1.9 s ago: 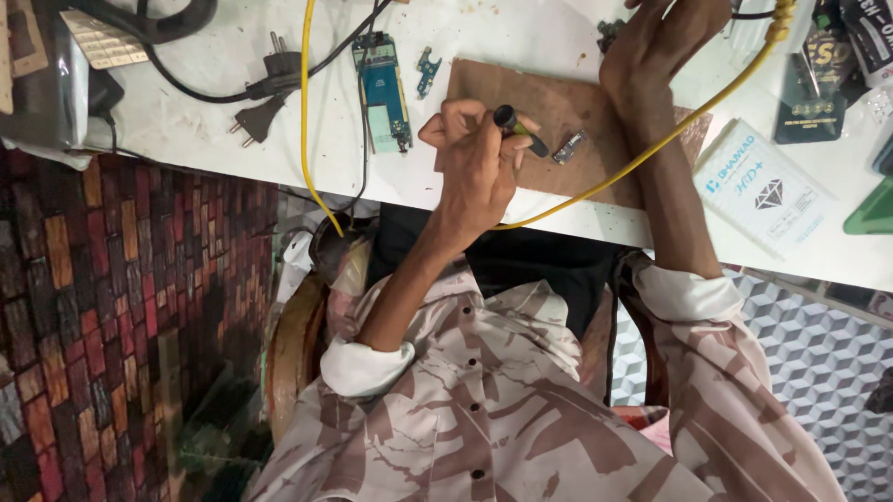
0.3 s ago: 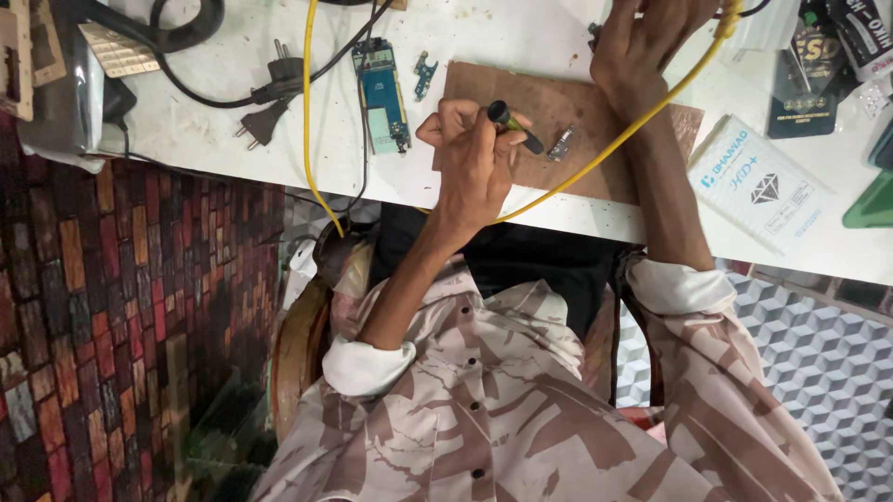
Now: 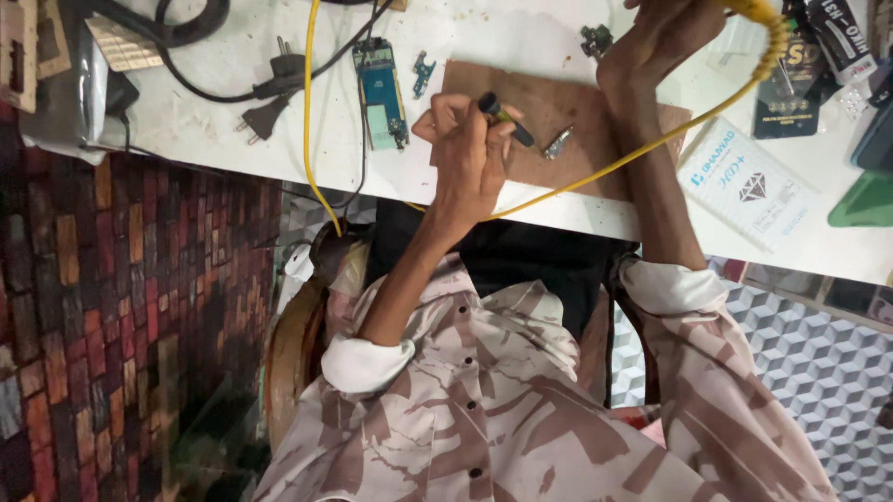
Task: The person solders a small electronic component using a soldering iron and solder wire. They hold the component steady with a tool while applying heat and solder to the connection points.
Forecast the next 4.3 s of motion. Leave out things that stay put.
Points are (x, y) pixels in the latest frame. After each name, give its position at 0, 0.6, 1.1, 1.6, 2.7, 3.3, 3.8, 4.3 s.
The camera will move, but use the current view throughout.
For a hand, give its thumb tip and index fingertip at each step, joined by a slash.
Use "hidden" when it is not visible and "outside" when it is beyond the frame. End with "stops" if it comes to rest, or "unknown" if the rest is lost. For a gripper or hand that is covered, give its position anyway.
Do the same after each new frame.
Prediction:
yellow soldering iron: (746, 7) (732, 169) (724, 152) (709, 154) (703, 155) (674, 145) (667, 141) (643, 138)
black and green screwdriver: (505, 120) (489, 114) (501, 127) (514, 140) (517, 129) (505, 118) (513, 118) hidden
left hand: (501, 127)/(508, 105) (472, 115)/(485, 93) (495, 131)/(508, 115) (493, 141)/(492, 102) (496, 122)/(492, 128) (489, 115)/(491, 110) (484, 118)/(490, 118) unknown
right hand: outside (794, 191)/(739, 170) (784, 160)/(733, 149) (765, 162)/(724, 151) (766, 171)/(723, 147) (741, 154)/(700, 143) (728, 144)/(685, 135) (686, 125)/(737, 84)

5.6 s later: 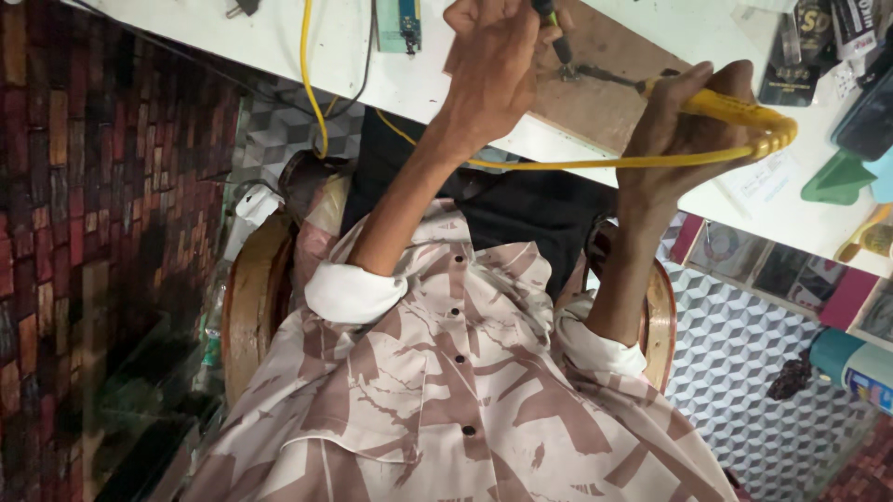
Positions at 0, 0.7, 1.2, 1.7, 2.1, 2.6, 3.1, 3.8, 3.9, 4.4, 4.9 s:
yellow soldering iron: (670, 93) (668, 109) (709, 123) (710, 133) (711, 126) (711, 123) (711, 122) (736, 93) (737, 86) (743, 141) (738, 105)
black and green screwdriver: (553, 28) (545, 28) (545, 35) (549, 47) (549, 42) (550, 37) (551, 15) (547, 24) (550, 28) (545, 19) (541, 23)
left hand: (519, 51)/(550, 7) (523, 47)/outside (519, 45)/(542, 2) (521, 48)/(535, 13) (518, 43)/outside (525, 45)/outside (525, 41)/outside (528, 49)/(551, 8) (534, 46)/(555, 6) (527, 31)/outside (528, 36)/outside
right hand: (701, 61)/(686, 92) (705, 92)/(675, 119) (775, 118)/(740, 126) (758, 134)/(727, 140) (763, 127)/(731, 130) (764, 119)/(738, 123) (743, 139)/(723, 143) (728, 65)/(727, 113) (728, 58)/(731, 105) (783, 122)/(755, 140) (817, 110)/(753, 115)

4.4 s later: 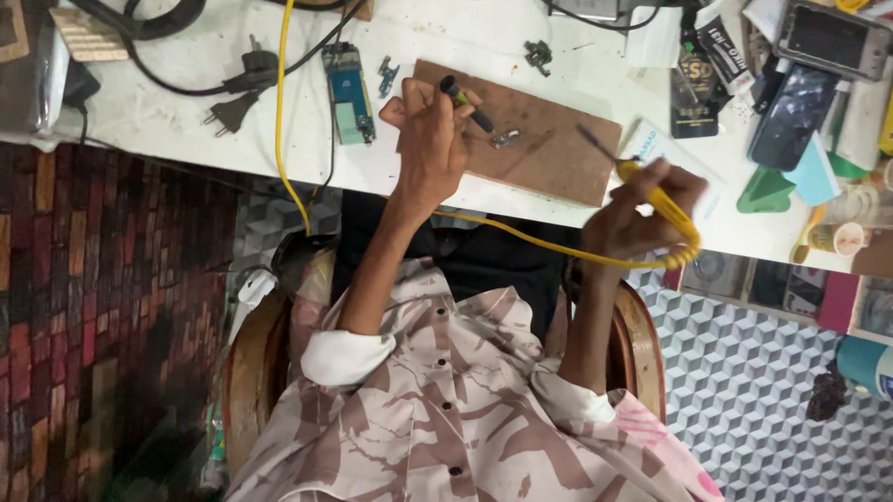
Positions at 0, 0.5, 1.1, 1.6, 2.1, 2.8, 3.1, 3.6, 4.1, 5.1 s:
yellow soldering iron: (639, 177) (648, 144) (635, 156) (629, 150) (622, 157) (603, 143) (589, 149) (592, 146) (592, 163) (621, 197)
left hand: (457, 115)/(463, 76) (458, 118)/(466, 91) (460, 118)/(468, 93) (460, 121)/(475, 98) (459, 118)/(468, 90) (456, 115)/(470, 91) (456, 115)/(467, 84) (460, 116)/(464, 83) (458, 121)/(472, 92) (454, 107)/(465, 97)
right hand: (660, 160)/(651, 175) (708, 141)/(663, 150) (689, 153)/(663, 152) (685, 148)/(655, 146) (683, 153)/(651, 157) (642, 119)/(633, 135) (628, 117)/(620, 144) (624, 113)/(621, 140) (617, 156)/(624, 167) (663, 222)/(652, 209)

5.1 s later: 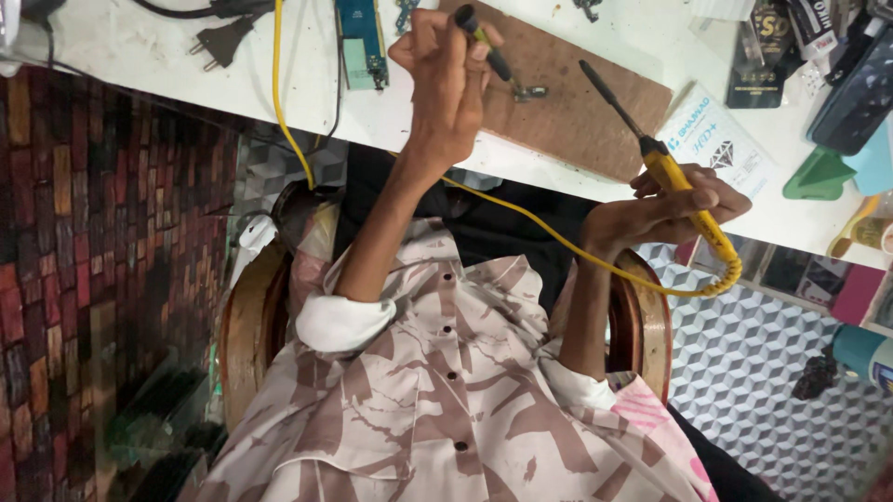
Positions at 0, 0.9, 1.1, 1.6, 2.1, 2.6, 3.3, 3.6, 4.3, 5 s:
yellow soldering iron: (663, 166) (670, 194) (664, 198) (677, 196) (671, 196) (668, 198) (673, 201) (666, 203) (666, 197) (652, 197)
black and green screwdriver: (486, 43) (494, 43) (481, 39) (482, 56) (459, 45) (501, 58) (461, 51) (445, 49) (442, 43) (454, 42)
small circuit board with metal connector: (530, 92) (528, 94) (526, 89) (512, 66) (520, 65) (530, 62) (490, 16) (483, 11) (512, 45) (508, 55)
left hand: (473, 44)/(488, 32) (487, 46)/(496, 27) (476, 41)/(483, 25) (474, 58)/(481, 38) (448, 47)/(462, 31) (496, 65)/(496, 41) (433, 4)/outside (434, 44)/(450, 20) (433, 45)/(451, 25) (448, 43)/(461, 17)
right hand: (712, 199)/(696, 183) (716, 230)/(698, 208) (712, 231)/(693, 210) (723, 234)/(702, 209) (714, 232)/(695, 209) (702, 236)/(686, 215) (707, 243)/(699, 213) (705, 237)/(677, 210) (702, 237)/(690, 210) (696, 235)/(676, 212)

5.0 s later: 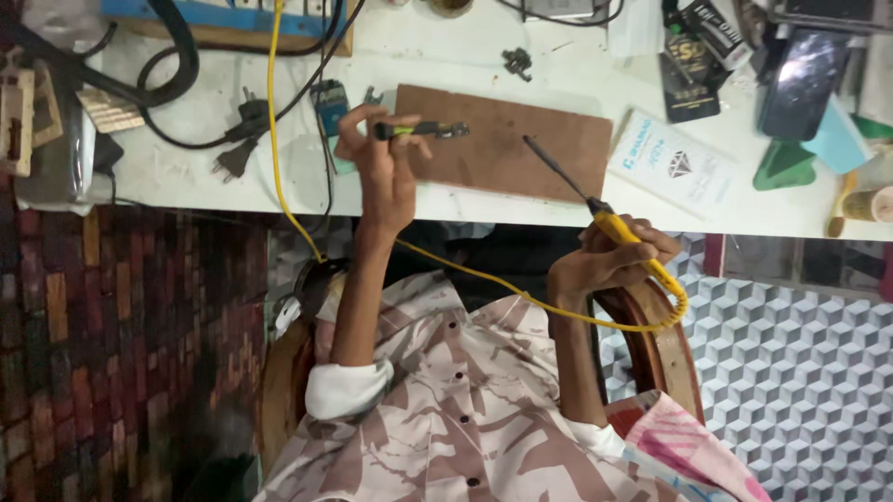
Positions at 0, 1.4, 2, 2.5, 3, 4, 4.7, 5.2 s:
yellow soldering iron: (611, 224) (620, 211) (612, 207) (604, 204) (606, 201) (593, 194) (606, 150) (607, 154)
black and green screwdriver: (407, 130) (400, 138) (423, 143) (436, 149) (407, 136) (414, 139) (420, 136) (425, 122)
small circuit board with metal connector: (453, 131) (456, 133) (468, 140) (465, 128) (462, 137) (474, 145) stops
left hand: (402, 132)/(410, 110) (393, 139)/(407, 128) (420, 147)/(430, 132) (425, 153)/(436, 141) (396, 138)/(400, 123) (405, 142)/(415, 132) (410, 138)/(416, 122) (425, 122)/(432, 109)
right hand: (653, 253)/(641, 234) (663, 237)/(647, 217) (658, 232)/(637, 214) (649, 228)/(632, 211) (651, 222)/(633, 208) (638, 208)/(621, 200) (669, 144)/(632, 143) (666, 151)/(632, 151)

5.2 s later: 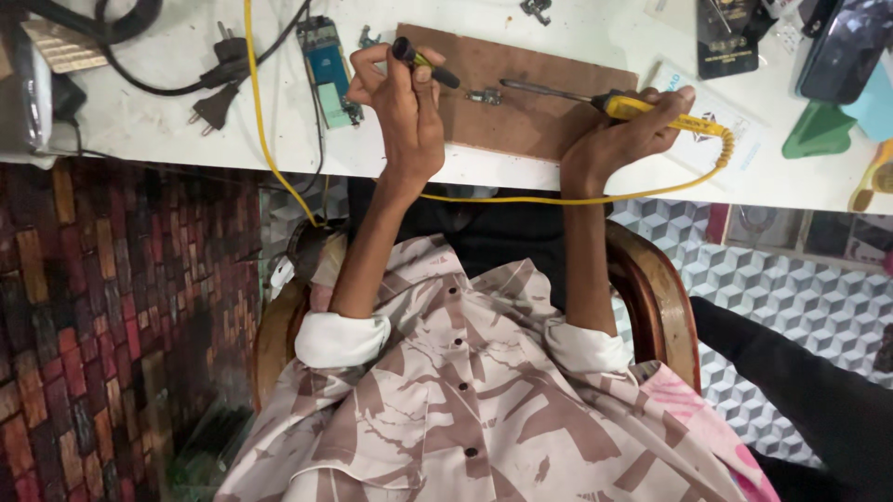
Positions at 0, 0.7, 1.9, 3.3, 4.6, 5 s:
yellow soldering iron: (625, 106) (622, 111) (619, 102) (576, 74) (542, 99) (550, 106)
left hand: (427, 64)/(435, 50) (420, 68)/(435, 54) (432, 66)/(432, 39) (433, 72)/(439, 52) (429, 80)/(437, 43) (428, 81)/(425, 38)
right hand: (692, 102)/(652, 103) (694, 103)/(653, 115) (687, 85)/(644, 99) (637, 28)/(605, 63) (542, 101)/(550, 92) (536, 106)/(555, 93)

